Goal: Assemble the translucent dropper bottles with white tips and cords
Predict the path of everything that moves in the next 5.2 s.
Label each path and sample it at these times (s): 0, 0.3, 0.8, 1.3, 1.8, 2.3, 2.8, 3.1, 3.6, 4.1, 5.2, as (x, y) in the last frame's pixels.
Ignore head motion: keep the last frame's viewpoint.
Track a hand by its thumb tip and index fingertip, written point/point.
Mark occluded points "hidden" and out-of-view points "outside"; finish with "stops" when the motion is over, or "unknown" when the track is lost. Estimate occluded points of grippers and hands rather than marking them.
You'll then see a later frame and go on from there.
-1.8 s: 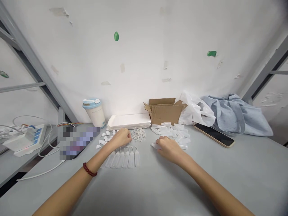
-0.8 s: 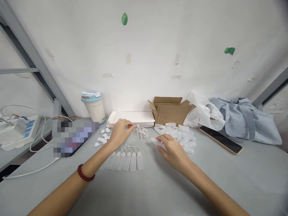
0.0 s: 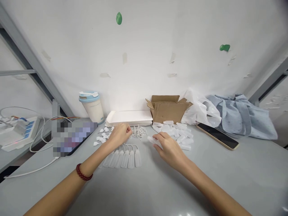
translucent dropper bottle: (153, 140) (151, 140) (146, 142) (145, 145) (145, 145) (147, 149) (145, 152) (143, 156) (142, 158) (143, 158) (146, 153)
white tip with cord: (132, 130) (132, 128) (140, 138) (142, 143) (143, 142) (147, 144) hidden hidden hidden hidden hidden
left hand: (129, 129)/(130, 133) (130, 129)/(131, 132) (137, 138)/(139, 142) (141, 142)/(143, 144) (139, 143)/(142, 146) (144, 154)/(146, 146) (145, 160)/(145, 151) (143, 160)/(145, 155) (140, 164)/(144, 157) (142, 167)/(144, 157) (144, 159)/(146, 147)
right hand: (156, 144)/(152, 138) (155, 144)/(151, 139) (149, 147)/(145, 136) (147, 151)/(140, 141) (146, 150)/(145, 144) (144, 152)/(147, 147) (142, 152)/(143, 149) (142, 151)/(143, 153) (142, 154)/(142, 153) (143, 155)/(143, 152) (144, 148)/(144, 151)

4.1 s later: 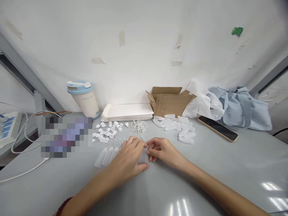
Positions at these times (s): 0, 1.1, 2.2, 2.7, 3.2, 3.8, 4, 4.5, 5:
translucent dropper bottle: (146, 155) (149, 149) (146, 155) (147, 156) (152, 155) stops
white tip with cord: hidden hidden hidden hidden hidden hidden (144, 127) (135, 118) (135, 123)
left hand: (145, 164)/(147, 154) (148, 156)/(150, 144) (145, 161)/(149, 152) (146, 164)/(149, 152) (149, 164)/(148, 151) (144, 131)/(144, 134) (144, 128)/(144, 132) (135, 115)/(135, 118) (135, 124)/(136, 127)
right hand: (146, 152)/(146, 148) (148, 145)/(147, 147) (143, 154)/(148, 148) (147, 147)/(150, 148) (164, 129)/(164, 130) (162, 119)/(157, 119) (161, 119)/(156, 119) (164, 116)/(157, 116) (155, 133)/(159, 134)

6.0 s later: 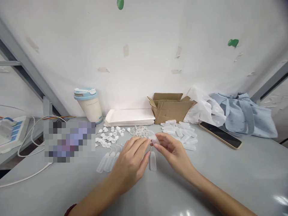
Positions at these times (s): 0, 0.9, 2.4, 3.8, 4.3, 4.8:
translucent dropper bottle: (153, 161) hidden (148, 160) (147, 160) (147, 161) hidden
translucent dropper bottle: (154, 140) (162, 140) (159, 149) (153, 157) (153, 155) (155, 160)
white tip with cord: (150, 138) (160, 134) (155, 142) (148, 150) (149, 148) hidden
left hand: (147, 153)/(153, 142) (150, 168)/(154, 160) (148, 168)/(152, 158) (154, 165)/(150, 152) (157, 164)/(151, 151) (154, 165)/(155, 158)
right hand: (156, 144)/(154, 137) (160, 138)/(159, 136) (156, 146)/(156, 145) (151, 153)/(149, 154) (153, 149)/(152, 149) (153, 154)/(153, 149)

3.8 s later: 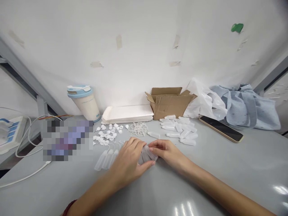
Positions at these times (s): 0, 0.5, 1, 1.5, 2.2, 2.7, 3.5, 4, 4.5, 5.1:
translucent dropper bottle: (152, 154) (152, 151) (153, 157) (152, 161) stops
translucent dropper bottle: (154, 134) (154, 134) (154, 134) (154, 134) (154, 138) (155, 138) (146, 141) (149, 143) (146, 145) (154, 145)
white tip with cord: hidden hidden hidden hidden hidden (148, 136) (139, 134) (146, 138) (144, 140) (151, 141)
left hand: (152, 161)/(148, 149) (155, 160)/(150, 147) (153, 161)/(153, 154) (152, 168)/(154, 156) (130, 139)/(136, 138) (146, 135)/(146, 140) (138, 137)/(143, 136) (144, 143)/(149, 144) (145, 143)/(149, 141) (147, 147)/(150, 144)
right hand: (150, 149)/(147, 150) (151, 145)/(150, 145) (152, 151)/(152, 145) (153, 154)/(152, 148) (158, 139)/(154, 135) (159, 140)/(153, 136) (153, 148)/(150, 139) (153, 153)/(149, 138) (152, 152)/(148, 138) (153, 147)/(154, 144)

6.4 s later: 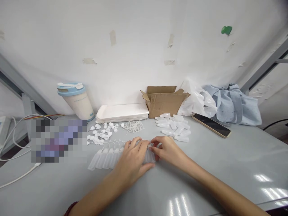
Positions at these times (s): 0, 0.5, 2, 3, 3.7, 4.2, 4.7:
translucent dropper bottle: hidden hidden (161, 131) (156, 136) (156, 135) (150, 134) (149, 139)
white tip with cord: hidden hidden (131, 128) (126, 128) (129, 126) (137, 133) (143, 136)
left hand: (152, 163)/(152, 146) (152, 155)/(146, 141) (132, 128)/(134, 130) (125, 123)/(129, 129) (120, 121)/(132, 124) (127, 125)/(140, 133) (140, 134)/(145, 137)
right hand: (151, 147)/(149, 147) (153, 143)/(151, 142) (163, 133)/(158, 128) (158, 138)/(153, 133) (157, 138)/(152, 133) (155, 138)/(148, 131) (152, 143)/(145, 134)

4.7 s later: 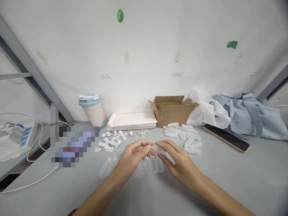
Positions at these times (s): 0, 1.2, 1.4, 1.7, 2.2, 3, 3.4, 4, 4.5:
translucent dropper bottle: (159, 150) (163, 152) (165, 151) (166, 155) (167, 163) (167, 162) (167, 162) (166, 162) (164, 162)
translucent dropper bottle: hidden hidden hidden hidden hidden hidden hidden (193, 151) (188, 149)
white tip with cord: (153, 146) (160, 147) (163, 146) (163, 149) (164, 153) hidden hidden (162, 153) (161, 154)
left hand: (150, 144)/(155, 147) (158, 163)/(159, 147) (153, 157)/(153, 147) (144, 150)/(147, 149) (144, 149)/(149, 146) (146, 149)/(152, 149) (139, 143)/(145, 144) (141, 144)/(145, 144) (141, 145)/(146, 144)
right hand: (162, 154)/(154, 144) (160, 151)/(160, 148) (164, 151)/(163, 150) (167, 153)/(166, 152) (166, 156)/(166, 158) (172, 148)/(169, 146) (168, 175)/(159, 154) (166, 174)/(159, 153) (194, 154)/(187, 149)

